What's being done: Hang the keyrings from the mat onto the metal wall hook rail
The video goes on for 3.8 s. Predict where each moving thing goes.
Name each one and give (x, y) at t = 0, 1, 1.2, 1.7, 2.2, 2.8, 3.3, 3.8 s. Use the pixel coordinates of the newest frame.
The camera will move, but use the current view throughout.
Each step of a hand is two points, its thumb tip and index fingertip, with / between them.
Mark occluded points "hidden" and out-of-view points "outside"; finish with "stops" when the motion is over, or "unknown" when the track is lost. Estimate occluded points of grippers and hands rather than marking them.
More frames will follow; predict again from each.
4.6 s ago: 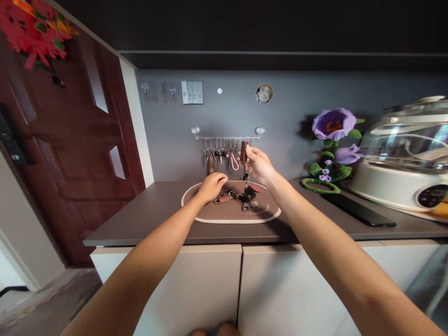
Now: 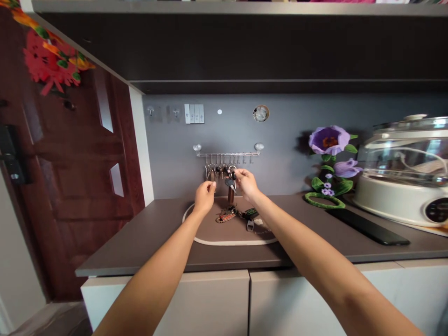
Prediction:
keyring with brown leather strap: (232, 185) (234, 174) (233, 176) (234, 177) (232, 181) stops
left hand: (215, 183)/(216, 187) (214, 188)/(216, 191) (213, 188)/(215, 191) (217, 192)/(218, 196) (221, 199)/(223, 200) (225, 207)/(226, 209) (223, 205)/(224, 210) (220, 198)/(220, 201)
right hand: (234, 169)/(234, 173) (237, 163)/(238, 166) (237, 166)/(238, 167) (237, 167)/(237, 169) (240, 170)/(241, 167) (236, 189)/(235, 186) (235, 192)/(232, 190) (235, 194)/(231, 191)

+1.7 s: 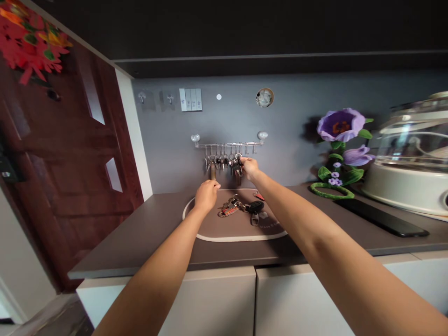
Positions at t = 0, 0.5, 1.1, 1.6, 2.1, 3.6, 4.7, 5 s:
keyring with small silver tag: hidden hidden hidden (224, 205) (223, 200) (219, 188) (223, 188) (228, 189)
left hand: (218, 185)/(220, 189) (223, 192)/(225, 193) (227, 200)/(229, 202) (226, 198)/(226, 203) (222, 191)/(223, 194) (209, 175)/(210, 175) (212, 174)/(212, 175) (215, 177)/(214, 177)
right hand: (239, 158)/(239, 160) (242, 161)/(244, 157) (239, 181)/(237, 178) (238, 185)/(235, 182) (238, 187)/(233, 184) (223, 189)/(222, 186) (229, 181)/(228, 184) (231, 177)/(231, 179)

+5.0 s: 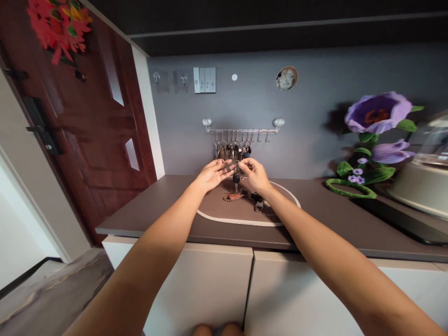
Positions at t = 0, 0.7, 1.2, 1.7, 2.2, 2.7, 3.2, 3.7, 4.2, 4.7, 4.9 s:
keyring with small silver tag: (235, 175) (246, 167) (259, 162) (257, 150) (255, 152) stops
left hand: (223, 162)/(223, 162) (231, 167)/(230, 166) (234, 170)/(233, 173) (236, 174)/(233, 178) (235, 173)/(232, 177) (235, 171)/(232, 175) (240, 177)/(237, 177) (244, 186)/(243, 186) (245, 189)/(242, 192) (243, 182)/(239, 185) (242, 179)/(239, 182)
right hand: (240, 163)/(240, 166) (250, 157)/(249, 160) (260, 150)/(259, 154) (260, 138)/(261, 141) (257, 141)/(258, 143) (254, 148)/(254, 149) (262, 160)/(261, 158) (257, 172)/(256, 172) (252, 179)/(250, 180) (248, 181)/(246, 182) (248, 180)/(246, 181)

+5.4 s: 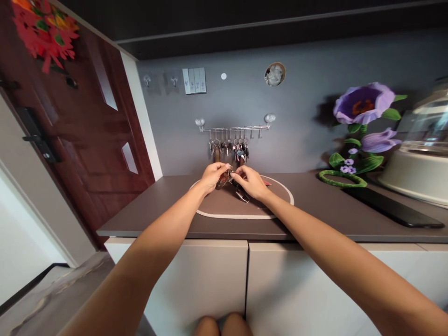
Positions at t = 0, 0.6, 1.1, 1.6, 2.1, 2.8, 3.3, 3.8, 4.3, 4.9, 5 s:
car key bunch with braided loop: (232, 181) (231, 178) (233, 177) (229, 178) (231, 179) (241, 177) (252, 162) (256, 151) (254, 152) (257, 154) (257, 154)
left hand: (230, 165)/(230, 168) (228, 160)/(229, 164) (228, 158)/(229, 160) (231, 161)/(233, 161) (232, 163)/(233, 161) (232, 165)/(231, 163) (234, 171)/(234, 176) stops
right hand: (233, 175)/(236, 176) (237, 168)/(235, 172) (239, 170)/(235, 165) (234, 167)/(232, 164) (236, 167)/(232, 166) (243, 161)/(242, 164) (252, 145)/(252, 152) (257, 136)/(256, 138) (255, 136)/(256, 136) (255, 141)/(256, 141) (255, 141)/(256, 142)

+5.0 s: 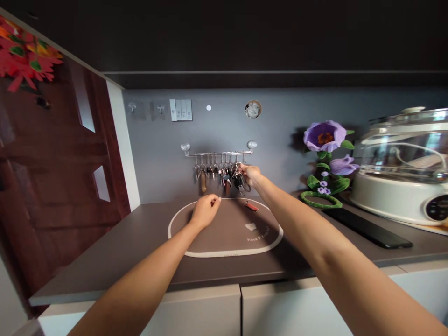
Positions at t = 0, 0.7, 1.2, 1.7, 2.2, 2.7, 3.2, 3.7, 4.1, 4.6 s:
keyring with red tag: (251, 206) (251, 206) (249, 205) (245, 205) (243, 206) (246, 204) (247, 192) (248, 170) stops
left hand: (220, 199)/(219, 206) (223, 201)/(224, 207) (224, 206)/(226, 208) stops
right hand: (239, 165)/(240, 166) (244, 178)/(245, 174) (246, 206)/(248, 205) (243, 205)/(245, 205) (242, 205)/(243, 206) (243, 199)/(245, 198) (245, 184)/(245, 186) (247, 163)/(246, 164) (248, 160)/(248, 161) (246, 167)/(246, 166)

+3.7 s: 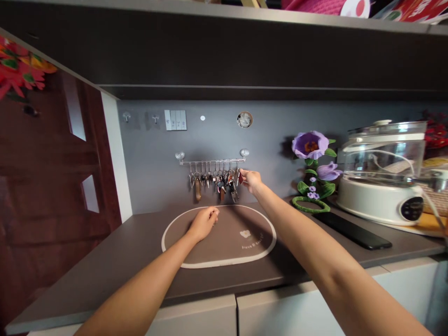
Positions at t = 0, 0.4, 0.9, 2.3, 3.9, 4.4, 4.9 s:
car key bunch with braided loop: (232, 185) (232, 185) (232, 185) (232, 185) (227, 181) (231, 231) (230, 232)
keyring with pink loop: hidden hidden hidden hidden (218, 171) (212, 222) (210, 227)
keyring with tan fob: (197, 189) (197, 189) (197, 189) (197, 189) hidden (201, 217) (192, 231)
bunch of black and silver keys: (206, 179) (206, 179) (206, 179) (206, 179) (213, 168) (204, 210) (189, 223)
left hand: (218, 212)/(219, 217) (218, 212)/(220, 217) (218, 213)/(220, 217) (201, 192)/(185, 183) unknown
right hand: (240, 170)/(239, 172) (241, 168)/(240, 168) (239, 174)/(239, 173) (233, 191)/(242, 178) (228, 158)/(227, 159) (225, 194)/(224, 199) (242, 210)/(242, 211)

